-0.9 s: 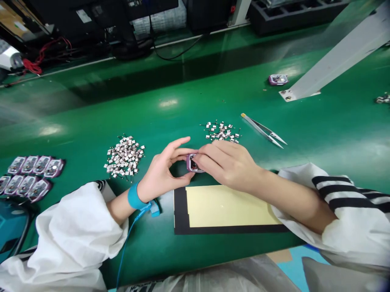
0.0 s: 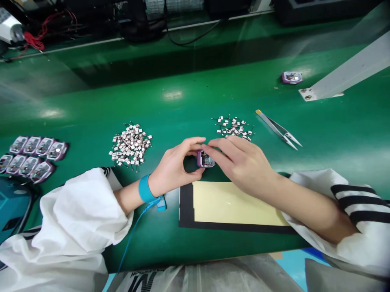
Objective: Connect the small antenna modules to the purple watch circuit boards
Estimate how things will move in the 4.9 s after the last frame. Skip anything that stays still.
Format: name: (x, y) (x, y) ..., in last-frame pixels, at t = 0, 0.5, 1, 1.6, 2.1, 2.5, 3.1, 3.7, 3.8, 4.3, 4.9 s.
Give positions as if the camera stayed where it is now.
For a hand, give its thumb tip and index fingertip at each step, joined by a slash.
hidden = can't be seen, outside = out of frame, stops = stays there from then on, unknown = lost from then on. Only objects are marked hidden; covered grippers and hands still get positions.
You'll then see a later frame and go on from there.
purple watch case with circuit board: (206, 159) (209, 156) (208, 157) (209, 160) (209, 163) (159, 109) (101, 106) stops
purple watch case with circuit board: (292, 77) (292, 77) (292, 77) (292, 77) (292, 77) (292, 77) (267, 75) (220, 153) (212, 157) (202, 161) (200, 163)
small antenna module: hidden hidden hidden hidden hidden hidden hidden hidden (207, 113) (189, 156) (199, 165)
left hand: (200, 170)/(207, 140) (207, 170)/(203, 138) (207, 172)/(202, 141) (207, 174)/(204, 143) (206, 176)/(204, 147) (158, 121)/(157, 98) (197, 115)/(204, 115) (206, 118)/(209, 117) (200, 118)/(206, 114) (184, 159)/(195, 155) (196, 167)/(201, 165)
right hand: (214, 151)/(208, 151) (209, 148)/(209, 150) (211, 151)/(211, 154) (212, 156)/(212, 162) (214, 160)/(214, 163) (259, 82)/(249, 66) (260, 87)/(268, 64) (213, 165)/(223, 142) (204, 174)/(218, 148) (202, 157)/(202, 160) (200, 175)/(201, 153)

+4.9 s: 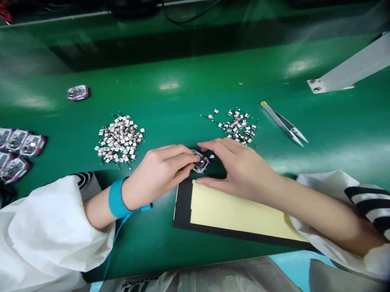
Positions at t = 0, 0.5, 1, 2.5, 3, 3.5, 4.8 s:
purple watch case with circuit board: (200, 161) (198, 154) stops
left hand: (195, 165)/(200, 163) (193, 159)/(198, 159) (196, 158)/(198, 157) stops
right hand: (199, 175)/(200, 149) (203, 157)/(197, 140) (200, 161)/(199, 147) (200, 161)/(204, 153) (201, 160)/(204, 152) (200, 160)/(205, 153) (222, 143)/(214, 146)

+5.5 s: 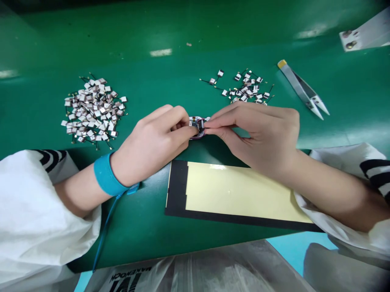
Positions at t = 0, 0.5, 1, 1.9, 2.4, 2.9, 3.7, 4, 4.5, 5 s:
purple watch case with circuit board: (196, 127) (197, 127) (195, 127) (190, 136) (187, 130) (197, 129) (206, 138) (201, 133) (209, 135) (206, 143)
left hand: (192, 134)/(187, 137) (194, 130)/(190, 137) (191, 133)/(191, 134) (181, 143)/(204, 118) unknown
right hand: (215, 121)/(209, 133) (217, 123)/(207, 134) (213, 122)/(209, 136) (230, 120)/(195, 97) (191, 129)/(194, 123) (207, 123)/(208, 128) (222, 122)/(203, 126) (214, 118)/(208, 122) (212, 121)/(210, 125) (208, 131)/(209, 137)

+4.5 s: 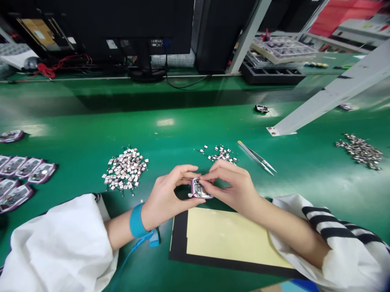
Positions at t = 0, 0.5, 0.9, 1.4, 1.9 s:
purple watch case with circuit board: (202, 188) (201, 192) (201, 194) (201, 188) (208, 199)
metal tweezers with yellow end: (257, 157) (257, 157) (257, 157) (261, 147) (275, 203)
left hand: (204, 201)/(198, 170) (204, 204)/(200, 174) (205, 207)/(201, 177) (203, 204)/(193, 173) (211, 221)/(199, 180)
right hand: (203, 180)/(202, 182) (201, 185)/(203, 188) (207, 189)/(207, 190) (260, 154)/(265, 160) (247, 212)/(241, 194)

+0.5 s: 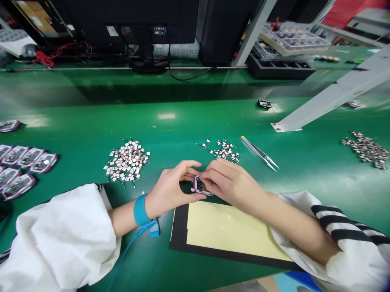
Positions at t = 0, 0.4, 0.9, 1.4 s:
purple watch case with circuit board: (202, 186) (203, 188) (203, 181) (211, 192)
metal tweezers with yellow end: (260, 153) (260, 153) (265, 143) (279, 196)
left hand: (205, 197)/(202, 168) (206, 201)/(203, 171) (205, 197)/(196, 166) (212, 213)/(202, 173)
right hand: (203, 179)/(204, 182) (209, 182)/(208, 184) (263, 149)/(268, 156) (250, 205)/(245, 187)

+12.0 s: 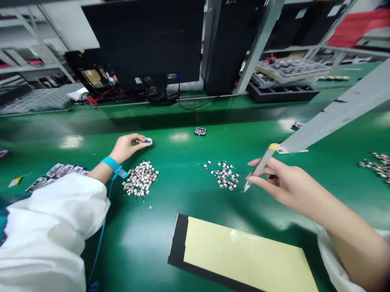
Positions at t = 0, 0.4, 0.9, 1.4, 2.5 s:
purple watch case with circuit board: (146, 142) (135, 145) stops
purple watch case with circuit board: (200, 131) (200, 131) (200, 131) (193, 136) (194, 185)
metal tweezers with yellow end: (261, 166) (265, 168) hidden hidden (252, 169)
left hand: (147, 141)/(144, 142) (204, 167)/(202, 165) (196, 167)/(201, 167) (186, 172)/(186, 171) (190, 195)/(195, 196)
right hand: (252, 176)/(254, 172) (270, 169)/(274, 175) (202, 129)/(195, 124) (195, 137)/(200, 133) (200, 184)/(198, 186)

